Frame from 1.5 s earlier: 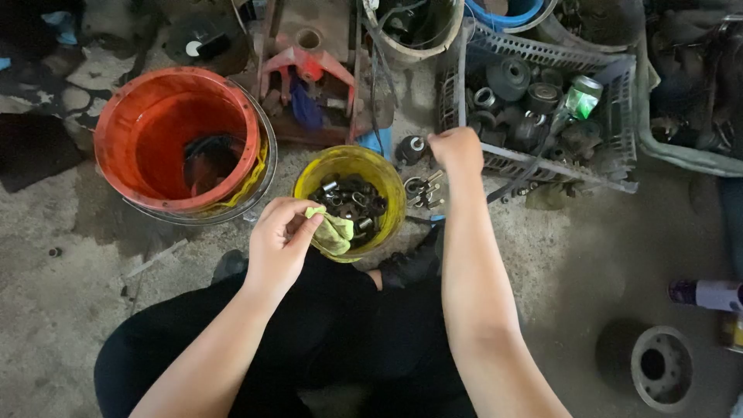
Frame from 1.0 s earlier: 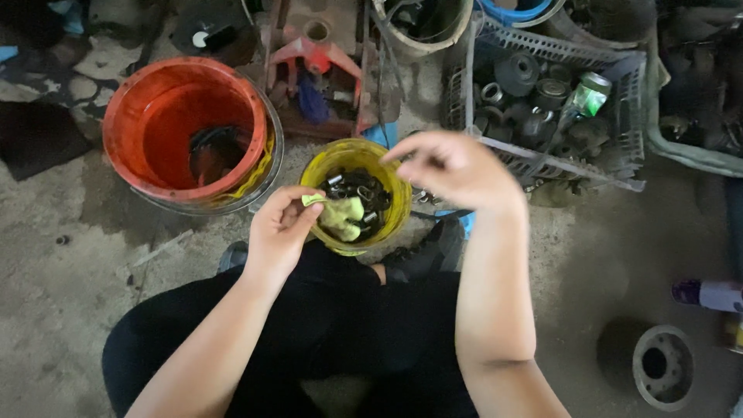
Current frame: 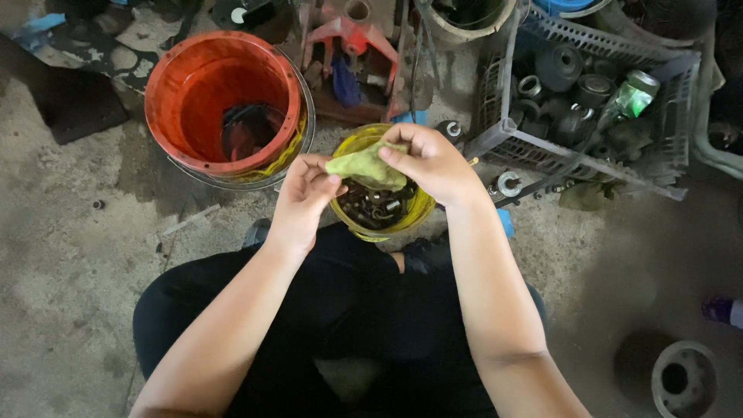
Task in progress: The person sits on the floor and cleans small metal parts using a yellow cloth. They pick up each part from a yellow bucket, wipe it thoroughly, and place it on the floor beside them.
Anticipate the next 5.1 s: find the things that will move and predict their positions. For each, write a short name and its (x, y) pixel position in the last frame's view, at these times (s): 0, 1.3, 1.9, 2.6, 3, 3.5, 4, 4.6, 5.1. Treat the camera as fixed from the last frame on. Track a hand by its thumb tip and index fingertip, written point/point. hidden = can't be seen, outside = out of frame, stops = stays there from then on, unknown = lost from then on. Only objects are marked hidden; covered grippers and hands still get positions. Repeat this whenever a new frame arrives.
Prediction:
yellow cloth: (369, 168) (371, 192) (373, 213) (390, 142) (370, 178) (346, 178) (383, 169) (369, 161) (377, 173)
left hand: (335, 175)/(330, 167) (366, 194)/(377, 168) (355, 189)/(353, 180) (328, 167)/(331, 165) (336, 172)/(339, 161) (347, 182)/(341, 173) (369, 215)/(383, 211) (315, 163)/(314, 154) (320, 167)/(322, 164)
right hand: (381, 151)/(381, 152) (376, 182)/(374, 175) (383, 187)/(375, 186) (396, 156)/(395, 152) (380, 156)/(367, 155) (368, 175)/(362, 168) (424, 162)/(395, 141) (373, 177)/(371, 170) (378, 196)/(377, 192)

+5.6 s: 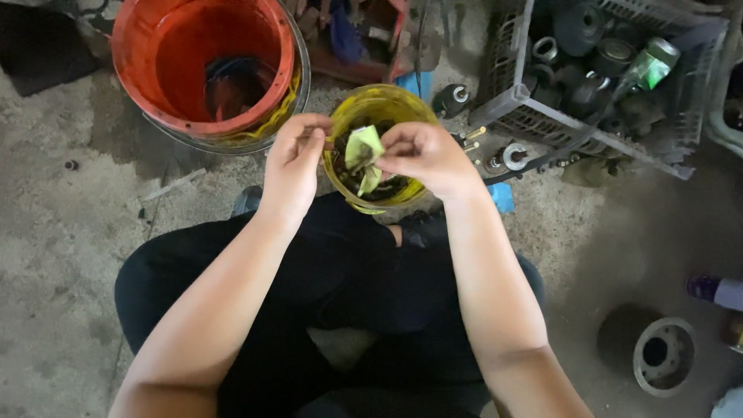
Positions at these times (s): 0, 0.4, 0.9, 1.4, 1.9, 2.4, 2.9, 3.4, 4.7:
yellow cloth: (365, 154) (384, 156) (377, 146) (357, 142) (350, 141) (349, 149) (368, 148) (346, 142) (363, 155)
left hand: (322, 131)/(331, 123) (378, 199)/(387, 173) (350, 164)/(364, 146) (346, 162)/(344, 133) (337, 149)/(334, 130) (339, 153)/(339, 146) (355, 166)/(354, 152) (334, 142)/(335, 129) (362, 170)/(351, 159)
right hand: (380, 168)/(378, 156) (411, 157)/(394, 133) (408, 146)/(392, 130) (382, 147)/(370, 137) (360, 161)/(362, 141) (360, 161)/(357, 151) (385, 140)/(389, 133) (360, 158)/(364, 151) (379, 149)/(378, 143)

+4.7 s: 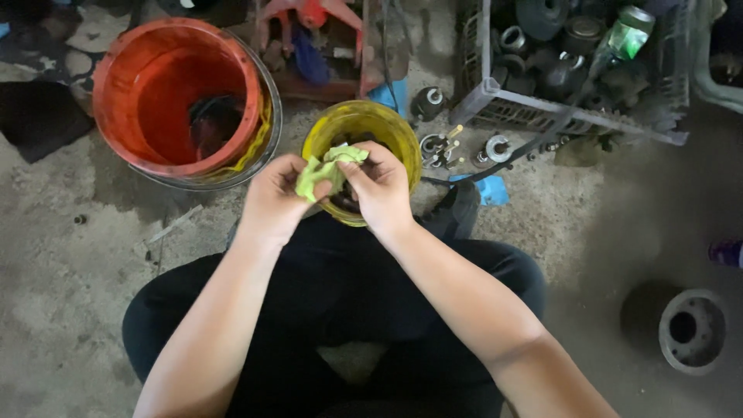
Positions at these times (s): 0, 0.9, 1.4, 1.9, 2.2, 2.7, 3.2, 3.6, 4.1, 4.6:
yellow cloth: (327, 171) (315, 168) (309, 169) (314, 168) (319, 180) (330, 188) (332, 185) stops
round brownish metal washer: hidden hidden (311, 160) (312, 159) (322, 168) (336, 173) (441, 92) (440, 91) (437, 95) (432, 99)
left hand: (329, 185)/(318, 176) (306, 177)/(299, 164) (300, 171)/(297, 165) (304, 170)/(303, 160) (311, 184)/(306, 167) (324, 187)/(318, 172) (333, 189)/(329, 174) (329, 183)/(324, 168) stops
right hand: (342, 162)/(340, 157) (328, 167)/(328, 156) (323, 179)/(325, 170) (329, 172)/(332, 163) (354, 180)/(353, 161) (351, 179)/(351, 170) (455, 76)/(453, 70) (446, 83)/(440, 74) (440, 88)/(434, 81) (443, 92)/(433, 82)

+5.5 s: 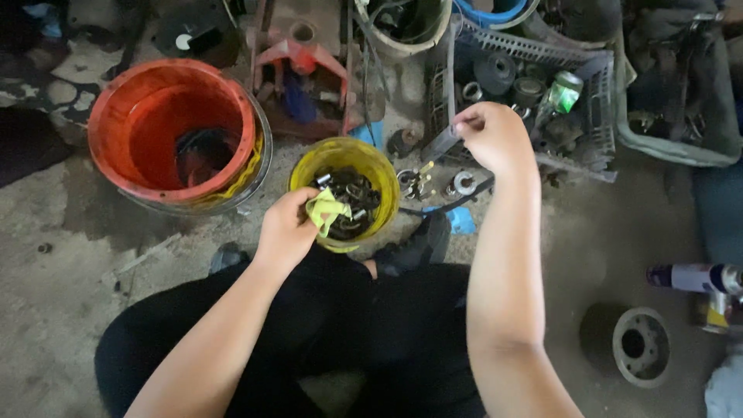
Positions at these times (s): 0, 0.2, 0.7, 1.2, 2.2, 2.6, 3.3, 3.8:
yellow cloth: (326, 211) (328, 214) (331, 216) (330, 218) (330, 218) (330, 217) (330, 217) (321, 196)
right hand: (453, 130)/(452, 122) (445, 131)/(440, 121) (425, 111)/(430, 117) (428, 112)/(427, 123) (426, 112)/(428, 124) (416, 117)/(421, 120) (418, 118)/(422, 119) (397, 138)/(397, 118)

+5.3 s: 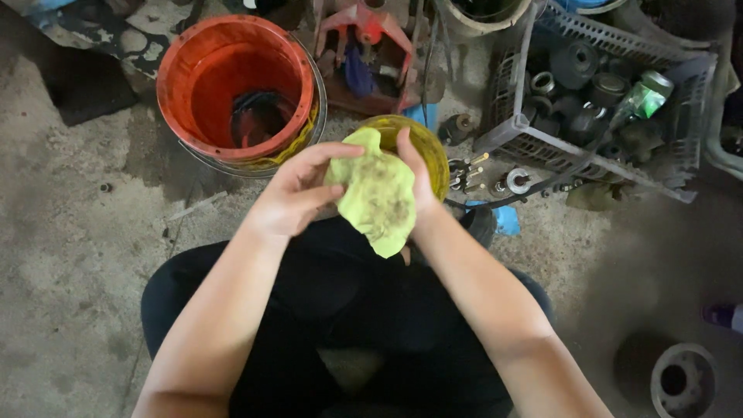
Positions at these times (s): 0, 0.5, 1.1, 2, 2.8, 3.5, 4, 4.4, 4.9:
yellow cloth: (375, 192) (394, 164) (358, 170) (367, 193) (363, 186) (373, 151) (361, 176) (361, 182) (362, 185)
left hand: (343, 194)/(359, 152) (319, 145)/(319, 124) (334, 152)/(340, 148) (336, 154)/(343, 151) (337, 155)/(345, 156) (340, 155)/(347, 157) (341, 157)/(346, 160) stops
right hand: (412, 129)/(355, 141) (401, 142)/(398, 136) (379, 182)/(376, 181) (383, 191)/(380, 190) (383, 188)/(377, 181) (391, 153)/(384, 152) (386, 185)/(380, 184) (382, 184)/(372, 183) (380, 188)/(375, 187)

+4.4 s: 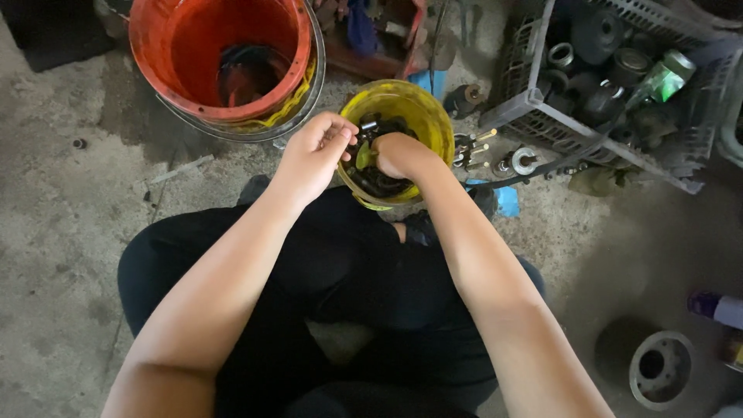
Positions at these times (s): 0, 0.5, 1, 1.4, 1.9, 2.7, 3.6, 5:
right hand: (388, 160)/(377, 158) (386, 164)/(380, 162) (389, 170)/(378, 168) (389, 173)/(387, 172) (388, 154)/(386, 153) (393, 178)/(388, 175) (402, 155)/(396, 151) (389, 158)/(386, 157)

